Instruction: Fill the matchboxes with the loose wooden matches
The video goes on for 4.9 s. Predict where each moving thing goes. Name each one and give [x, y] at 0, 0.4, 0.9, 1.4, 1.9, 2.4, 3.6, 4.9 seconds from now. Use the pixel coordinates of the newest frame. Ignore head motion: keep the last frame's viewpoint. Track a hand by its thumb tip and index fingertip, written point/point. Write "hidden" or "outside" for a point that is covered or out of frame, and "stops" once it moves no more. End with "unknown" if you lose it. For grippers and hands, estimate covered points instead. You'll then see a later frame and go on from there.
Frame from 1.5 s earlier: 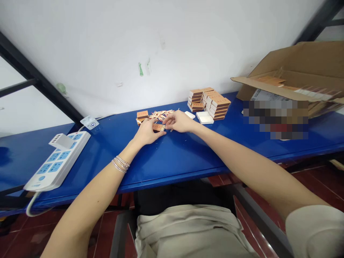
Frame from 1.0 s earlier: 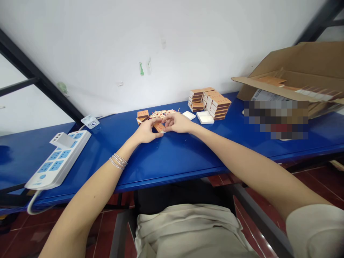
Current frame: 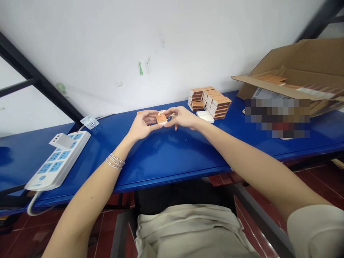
orange matchbox with white tray: [161, 119] [160, 118] [157, 117] [157, 117] [166, 120] [162, 126] [174, 112] [186, 81]
left hand: [164, 127]/[161, 114] [163, 123]/[161, 114] [162, 121]/[162, 115] [161, 123]/[159, 119] [158, 126]/[158, 111] [152, 123]/[155, 114] [165, 126]/[163, 114] [165, 132]/[164, 124]
right hand: [164, 127]/[160, 117] [161, 120]/[159, 119] [161, 114]/[159, 116] [158, 120]/[159, 116] [164, 123]/[167, 116] [166, 131]/[168, 127] [174, 119]/[171, 110] [186, 86]/[185, 80]

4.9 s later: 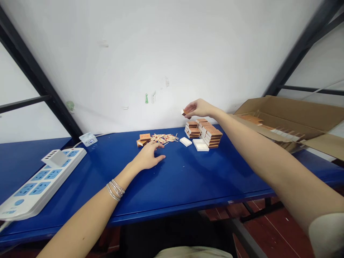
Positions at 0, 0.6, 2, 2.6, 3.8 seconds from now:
orange matchbox with white tray: [186, 113] [189, 116] [194, 121] stops
left hand: [165, 156]/[165, 149] [165, 157]/[164, 150] [148, 142]/[141, 132] [146, 139]/[144, 134] [139, 136]/[139, 130]
right hand: [186, 117]/[185, 112] [189, 120]/[189, 114] [180, 141]/[181, 136] [186, 141]/[178, 134] [167, 144]/[166, 146]

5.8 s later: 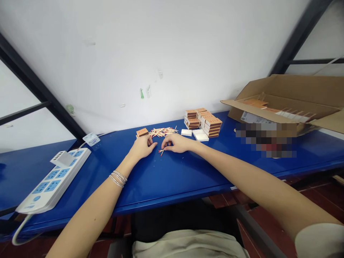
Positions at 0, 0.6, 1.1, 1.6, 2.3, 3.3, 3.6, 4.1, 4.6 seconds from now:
left hand: [156, 143]/[152, 145] [156, 141]/[155, 139] [160, 134]/[159, 133] [150, 142]/[150, 141] [152, 144]/[152, 143] [157, 135]/[160, 135] [155, 134]/[158, 134] [154, 134]/[157, 134] [153, 134]/[154, 135]
right hand: [165, 149]/[162, 150] [166, 147]/[164, 148] [159, 143]/[160, 144] [165, 145]/[163, 145] [162, 133]/[164, 133] [157, 136]/[153, 136] [155, 135]/[150, 137] [154, 134]/[150, 134] [163, 141]/[160, 141]

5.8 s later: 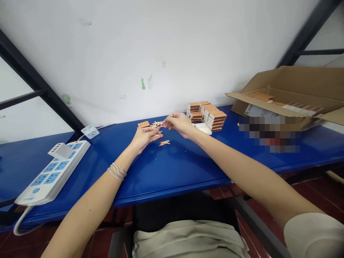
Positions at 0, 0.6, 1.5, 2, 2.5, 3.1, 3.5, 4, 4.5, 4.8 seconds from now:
left hand: [159, 130]/[159, 132] [151, 125]/[155, 128] [160, 133]/[162, 131] [156, 129]/[157, 127] [158, 128]/[161, 129] [151, 126]/[155, 125] [155, 127]/[160, 128] [152, 126]/[158, 127] [156, 129]/[160, 128] [155, 130]/[160, 128]
right hand: [165, 121]/[165, 122] [168, 140]/[161, 138] [163, 127]/[162, 128] [168, 139]/[166, 140] [162, 130]/[161, 132] [167, 138]/[166, 138] [163, 135]/[161, 134] [168, 139]/[167, 139] [162, 138]/[160, 138] [162, 139]/[159, 140]

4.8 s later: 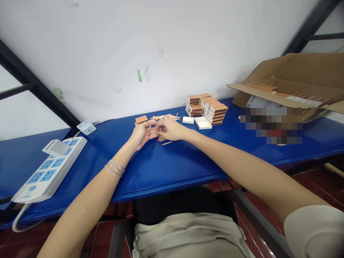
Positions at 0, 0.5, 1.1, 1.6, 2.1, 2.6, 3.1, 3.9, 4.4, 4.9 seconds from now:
left hand: [152, 125]/[158, 123] [151, 124]/[157, 122] [151, 123]/[157, 122] [152, 124]/[157, 120] [153, 122]/[159, 119] [150, 118]/[157, 114] [152, 117]/[156, 110] [158, 132]/[161, 132] [166, 143]/[166, 142] [162, 136]/[165, 130]
right hand: [160, 134]/[157, 135] [166, 135]/[164, 136] [166, 132]/[163, 133] [160, 133]/[159, 133] [162, 130]/[158, 129] [157, 127]/[153, 128] [158, 127]/[155, 127] [164, 135]/[161, 134] [168, 139]/[165, 134] [171, 121]/[171, 121]

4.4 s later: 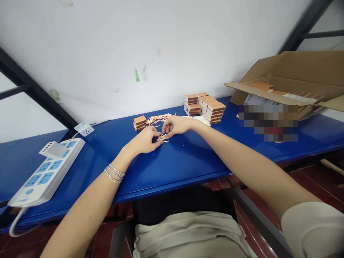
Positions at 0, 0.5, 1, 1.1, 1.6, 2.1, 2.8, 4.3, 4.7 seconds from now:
left hand: [165, 143]/[165, 142] [161, 136]/[164, 130] [153, 130]/[155, 131] [153, 130]/[154, 130] [151, 128]/[153, 127] [159, 124]/[155, 124] [150, 128]/[149, 129] [150, 128]/[151, 125] [160, 123]/[159, 125]
right hand: [167, 139]/[164, 134] [170, 121]/[169, 121] [170, 122]/[166, 117] [167, 124]/[162, 122] [163, 136]/[160, 135] [156, 127]/[156, 127] [167, 134]/[164, 135] [171, 116]/[170, 115] [160, 119]/[158, 118]

